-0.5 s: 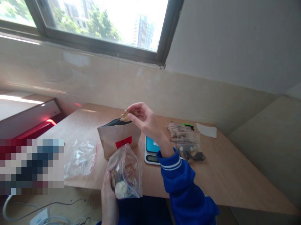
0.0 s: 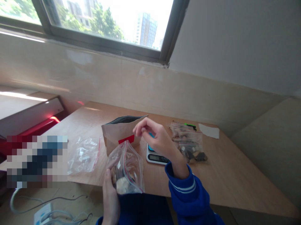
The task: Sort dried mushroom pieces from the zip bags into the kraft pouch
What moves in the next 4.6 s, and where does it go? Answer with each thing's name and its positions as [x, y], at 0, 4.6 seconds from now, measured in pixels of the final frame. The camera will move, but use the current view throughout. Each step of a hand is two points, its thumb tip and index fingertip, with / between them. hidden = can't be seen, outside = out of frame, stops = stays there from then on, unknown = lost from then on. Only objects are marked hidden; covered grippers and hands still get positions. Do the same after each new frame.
right hand: [141, 131]/[135, 135] [126, 183]/[121, 175]

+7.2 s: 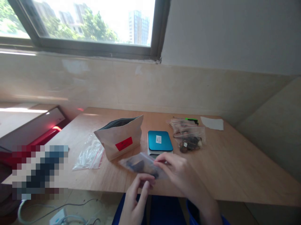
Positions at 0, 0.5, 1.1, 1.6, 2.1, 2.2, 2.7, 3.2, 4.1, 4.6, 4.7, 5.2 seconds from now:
clear zip bag with red seal: [141, 165] [128, 173] [127, 181] [144, 175] [135, 174] [135, 173] [137, 165] [135, 166] [125, 170] [121, 170] stops
dark and tan dried mushroom pieces: hidden hidden hidden hidden hidden hidden [147, 159] [143, 157] [139, 117] [120, 123] [121, 122] hidden
left hand: [148, 182]/[153, 184] [136, 182]/[139, 189] [132, 180]/[136, 193] [139, 183]/[138, 202] [139, 182]/[139, 198] [141, 184]/[141, 198] [132, 175]/[129, 172] [141, 180]/[131, 168] [135, 179]/[130, 164] [132, 180]/[127, 166] [132, 180]/[128, 168] [131, 179]/[127, 164]
right hand: [159, 160]/[158, 166] [135, 180]/[133, 184] [133, 177]/[136, 182] [155, 161]/[155, 163] [138, 180]/[133, 173] [138, 183]/[135, 177] [141, 166]/[137, 162] [141, 163]/[138, 154] [138, 119]/[135, 114] [120, 124]/[108, 121] [118, 126]/[107, 117] [127, 124]/[121, 126]

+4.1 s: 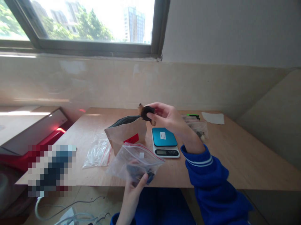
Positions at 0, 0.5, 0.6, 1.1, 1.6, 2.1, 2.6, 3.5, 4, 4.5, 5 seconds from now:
clear zip bag with red seal: [136, 164] [134, 165] [134, 164] [133, 164] [144, 167] [140, 165] [135, 164] [138, 167] [143, 172] [145, 171] [146, 173]
dark and tan dried mushroom pieces: [147, 113] [127, 120] [128, 120] hidden hidden hidden hidden hidden hidden hidden hidden
dark dried mushroom piece: hidden hidden hidden hidden hidden [151, 153] [135, 113] hidden hidden hidden hidden
left hand: [144, 173]/[137, 160] [142, 174]/[135, 162] [142, 174]/[136, 164] [141, 174]/[135, 160] [139, 179]/[132, 162] [136, 176]/[134, 161] [131, 176]/[131, 164] [125, 171]/[133, 163] [123, 170]/[131, 160] [129, 170]/[133, 164] [129, 171]/[134, 165]
right hand: [146, 115]/[143, 111] [128, 121]/[116, 119] [126, 124]/[116, 116] [136, 120]/[131, 122] [142, 179]/[130, 163] [146, 159]/[139, 158] [135, 111]/[131, 108] [139, 167]/[142, 159] [140, 195]/[123, 177] [141, 172]/[136, 175] [141, 184]/[127, 187]

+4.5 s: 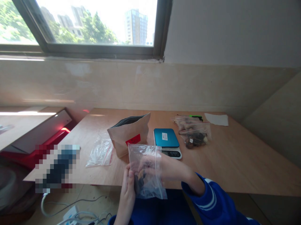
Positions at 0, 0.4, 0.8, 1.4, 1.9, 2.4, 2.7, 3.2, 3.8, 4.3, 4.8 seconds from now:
clear zip bag with red seal: [146, 171] [147, 173] [147, 174] [142, 169] [138, 166] [139, 166] [139, 166] [136, 165] [142, 171] [142, 172] [145, 174]
thin brown dried mushroom pieces: hidden hidden [143, 177] [147, 159] [148, 117] [136, 116] hidden hidden hidden hidden hidden
right hand: [142, 172]/[138, 175] [142, 184]/[129, 186] [144, 183]/[137, 187] [149, 163]/[143, 165] [150, 118]/[149, 114] [137, 116]/[133, 118] [138, 116]/[134, 115] [148, 152]/[149, 153] [143, 186]/[134, 178] [138, 190]/[132, 180] [140, 188]/[133, 181]

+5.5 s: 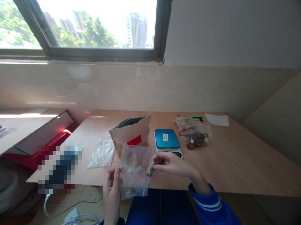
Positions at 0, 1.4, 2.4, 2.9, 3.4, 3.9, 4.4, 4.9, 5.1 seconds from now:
clear zip bag with red seal: [135, 171] [122, 168] [104, 155] stops
clear zip bag with red seal: [197, 138] [197, 138] [200, 138] [202, 140] [163, 155] [142, 169] [142, 171] [149, 170] [159, 166]
left hand: [121, 169]/[120, 171] [107, 169]/[106, 172] [90, 149]/[85, 148] [104, 157]/[107, 153] [149, 185]/[152, 182] [142, 172]/[142, 175] [145, 173]/[142, 179] [149, 180]/[146, 188] [150, 181]/[147, 194]
right hand: [151, 167]/[150, 165] [163, 124]/[159, 123] [188, 136]/[201, 138] [197, 143]/[198, 143] [170, 154]/[169, 156] [147, 168]/[144, 173] [144, 181]/[144, 179] [162, 164]/[163, 169] [174, 155]/[174, 159]

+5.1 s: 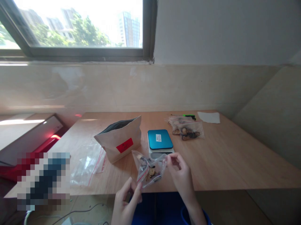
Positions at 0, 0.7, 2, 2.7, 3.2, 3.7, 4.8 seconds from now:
clear zip bag with red seal: [150, 170] [141, 181] [146, 190] [146, 188] [132, 184] [130, 185] [121, 185]
brown dried mushroom slices: hidden hidden [144, 184] [155, 184] [137, 118] hidden hidden
left hand: [141, 186]/[138, 200] [131, 181]/[130, 169] [134, 185]/[141, 176] [132, 183]/[132, 176] [114, 175]/[120, 171] [113, 176]/[119, 172] [101, 177]/[109, 170]
right hand: [166, 157]/[165, 161] [158, 169]/[159, 163] [141, 191]/[135, 177] [157, 182]/[151, 177] [138, 122]/[134, 115] [122, 123]/[111, 118] [140, 146]/[132, 143]

